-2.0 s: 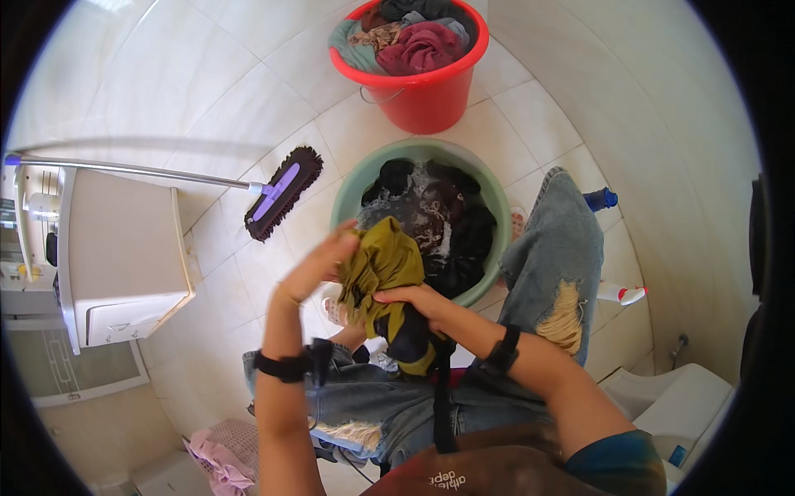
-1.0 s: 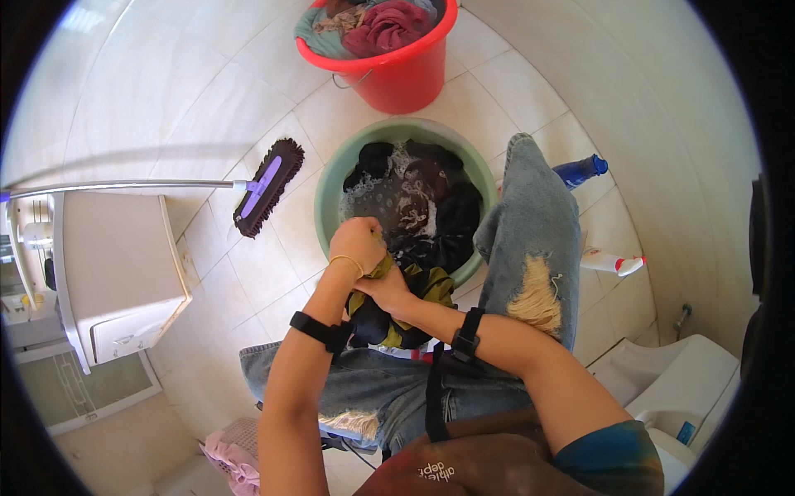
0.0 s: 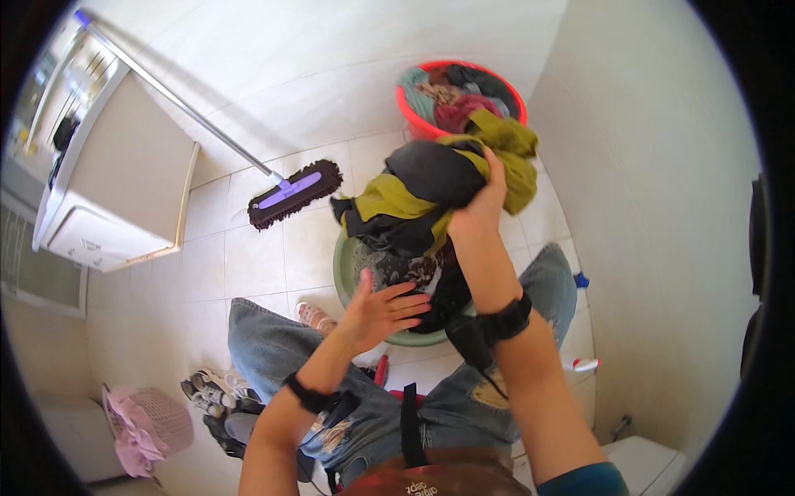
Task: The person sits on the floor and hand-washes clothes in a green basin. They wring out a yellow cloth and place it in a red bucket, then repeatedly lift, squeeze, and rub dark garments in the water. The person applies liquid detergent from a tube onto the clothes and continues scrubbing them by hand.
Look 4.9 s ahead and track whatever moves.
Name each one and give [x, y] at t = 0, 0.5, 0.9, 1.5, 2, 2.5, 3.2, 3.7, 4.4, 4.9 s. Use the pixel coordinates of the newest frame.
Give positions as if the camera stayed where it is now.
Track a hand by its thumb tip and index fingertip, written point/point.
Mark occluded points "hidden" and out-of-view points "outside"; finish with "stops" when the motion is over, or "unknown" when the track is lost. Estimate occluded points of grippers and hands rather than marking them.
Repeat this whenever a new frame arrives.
mustard-yellow and black garment: [435, 184] [416, 252] [377, 284] [483, 90] [466, 102] [484, 116] [480, 115] [478, 105] [480, 128] [462, 106]
left hand: [361, 264]/[410, 282] [397, 237]/[406, 222] [398, 260]/[390, 246] [410, 98]/[412, 103] [352, 196]/[358, 195] [338, 193]/[346, 190] [337, 197]/[343, 193] [341, 199]/[346, 197] [330, 198]/[336, 197] [335, 193]/[342, 190]
right hand: [489, 151]/[470, 143] [418, 314]/[410, 278] [394, 317]/[394, 275] [490, 108]/[513, 81] [472, 140]/[475, 122] [486, 157]/[483, 146] [449, 154]/[442, 146] [452, 120]/[450, 111] [507, 147]/[504, 149] [417, 235]/[407, 221]

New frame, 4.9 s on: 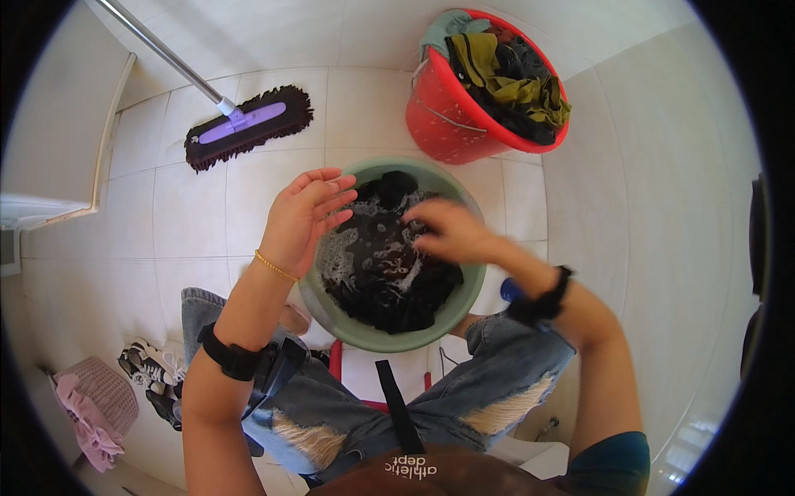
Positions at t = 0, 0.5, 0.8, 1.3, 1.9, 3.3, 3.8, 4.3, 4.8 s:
dark olive-black garment: [404, 301] [389, 302] [390, 305] [393, 284] [411, 313] [437, 288] [411, 282] [402, 288] [399, 280]
dark maroon garment with white print: [404, 254] [404, 254] [404, 254] [463, 238] [430, 227] stops
left hand: [332, 184]/[339, 174] [290, 212]/[301, 200] [347, 256]/[345, 254] [352, 276]/[331, 237] [362, 283]/[353, 285] [374, 262]/[365, 250] [378, 229]/[370, 209] [346, 236]/[342, 205] [377, 232]/[370, 207]
right hand: [422, 244]/[409, 218] [388, 289]/[388, 270] [414, 317]/[416, 302] [479, 257]/[484, 248] [442, 277]/[441, 254] [512, 241]/[504, 233] [422, 302]/[434, 291] [407, 267]/[410, 243] [429, 260]/[438, 243]

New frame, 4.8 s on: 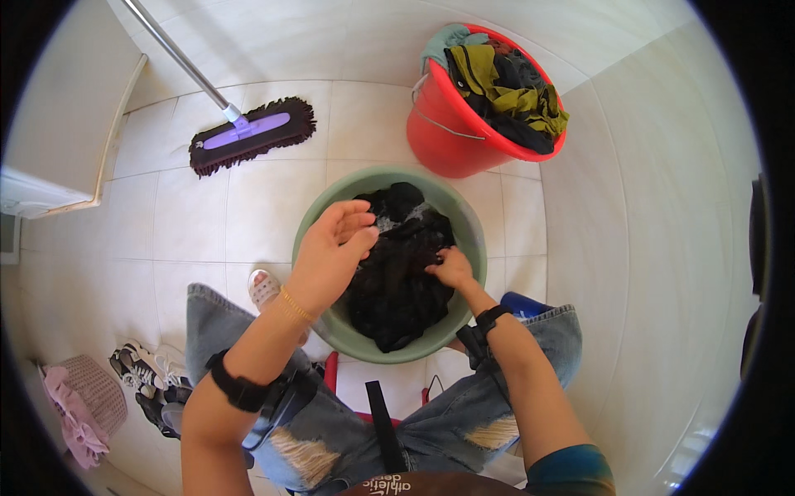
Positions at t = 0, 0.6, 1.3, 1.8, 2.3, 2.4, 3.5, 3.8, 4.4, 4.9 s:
dark olive-black garment: [397, 291] [393, 296] [391, 304] [487, 296] [475, 282] [450, 282] [430, 276] [406, 287] [401, 303] [409, 319]
left hand: [374, 231]/[368, 208] [338, 227]/[336, 199] [340, 210]/[336, 194] [386, 287]/[374, 216] [392, 237]/[400, 230] [384, 238]/[392, 232] [434, 299]/[417, 296] [369, 275]/[366, 269] [357, 356]/[360, 342] [302, 339]/[309, 319]
right hand: [428, 272]/[438, 256] [352, 276]/[347, 271] [432, 301]/[433, 281] [579, 356]/[582, 301] [556, 326]/[568, 287] [518, 302]/[529, 273] [412, 283]/[400, 277] [388, 303]/[386, 289] [409, 295]/[420, 265] [456, 313]/[462, 310]

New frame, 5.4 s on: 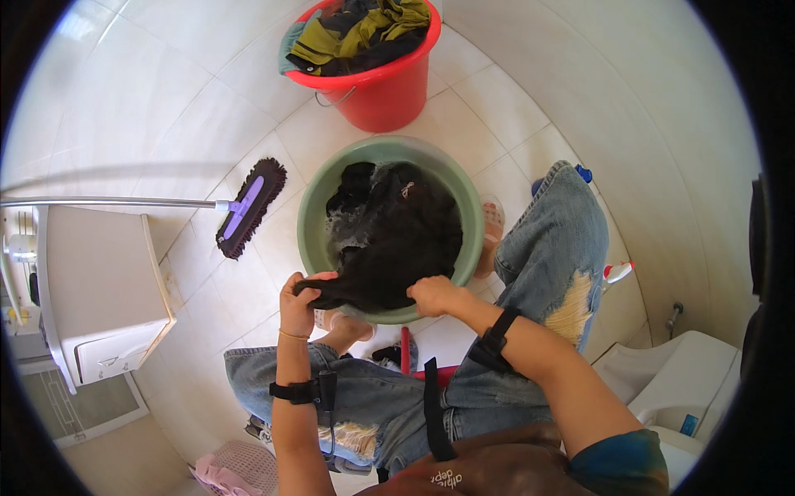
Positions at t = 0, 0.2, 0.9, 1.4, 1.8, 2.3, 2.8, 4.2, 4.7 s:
dark olive-black garment: [388, 263] [382, 268] [379, 271] [382, 249] [377, 245] [372, 268] [400, 215] [419, 245] [347, 275]
left hand: [313, 292]/[304, 287] [301, 288]/[290, 284] [301, 290]/[291, 289] [297, 264]/[295, 271] [306, 250]/[305, 256] [364, 253]/[372, 248] [391, 265]/[361, 229] [384, 267]/[381, 249] [307, 259]/[327, 255]
right hand: [423, 305]/[416, 300] [433, 272]/[425, 262] [418, 258]/[422, 249] [472, 146]/[471, 149] [451, 167]/[450, 172] [374, 263]/[377, 238] [396, 73]/[370, 91] unknown

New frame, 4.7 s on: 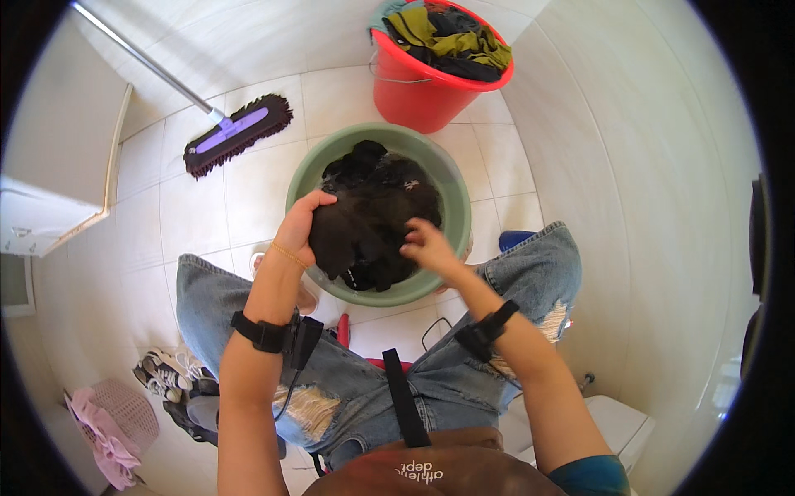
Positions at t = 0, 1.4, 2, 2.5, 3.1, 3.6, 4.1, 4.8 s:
dark olive-black garment: [366, 229] [383, 235] [346, 238] [367, 245] [419, 213] [389, 236] stops
cream squeeze tube: hidden hidden hidden hidden hidden hidden [555, 291] [500, 299]
left hand: [334, 197]/[352, 203] [366, 242]/[367, 233] [267, 208]/[293, 194] [331, 245]/[348, 234] [287, 192]/[318, 166] [348, 235]/[350, 230] [353, 236]/[357, 222] [349, 236]/[349, 223]
right hand: [397, 251]/[408, 224] [400, 249]/[391, 236] [398, 239]/[395, 227] [369, 254]/[360, 225] [488, 191]/[485, 181] [384, 260]/[384, 250] [597, 247]/[591, 243] [502, 296]/[509, 295]

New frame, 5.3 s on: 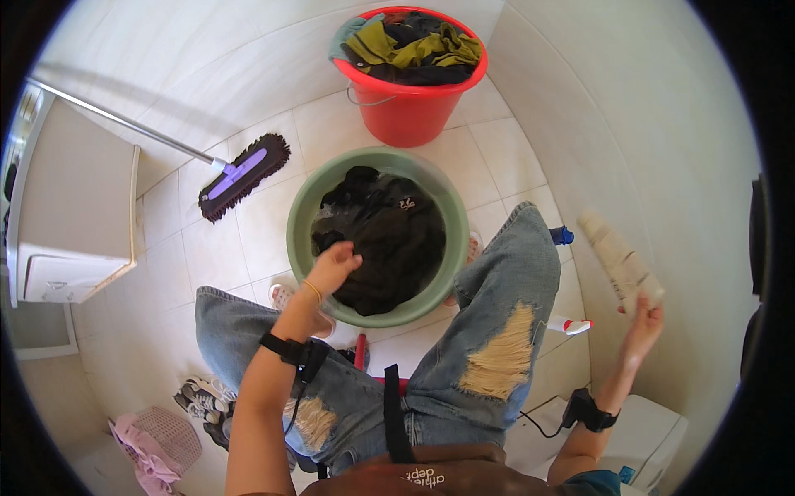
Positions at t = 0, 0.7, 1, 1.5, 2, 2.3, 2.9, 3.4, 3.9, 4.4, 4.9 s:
cream squeeze tube: [620, 259] [407, 237] [434, 251] [436, 240] [423, 240] [427, 238] [425, 244] [429, 237] [426, 251] [422, 262] [423, 280]
left hand: [360, 258]/[352, 247] [352, 246]/[346, 231] [349, 233]/[367, 247] [367, 263]/[369, 224] [356, 249]/[361, 230] [346, 235]/[363, 219] [376, 264]/[361, 226] [349, 235]/[376, 234] [301, 216]/[340, 198] [302, 216]/[343, 196] [295, 217]/[333, 198]
right hand: [641, 293]/[638, 288] [504, 232]/[474, 228] [399, 259]/[399, 232] [422, 243]/[423, 214] [437, 227]/[412, 224] [445, 225]/[421, 220] [450, 222]/[427, 215] [449, 227]/[423, 211] [430, 243]/[426, 222] [418, 253]/[430, 227] [409, 277]/[421, 250]

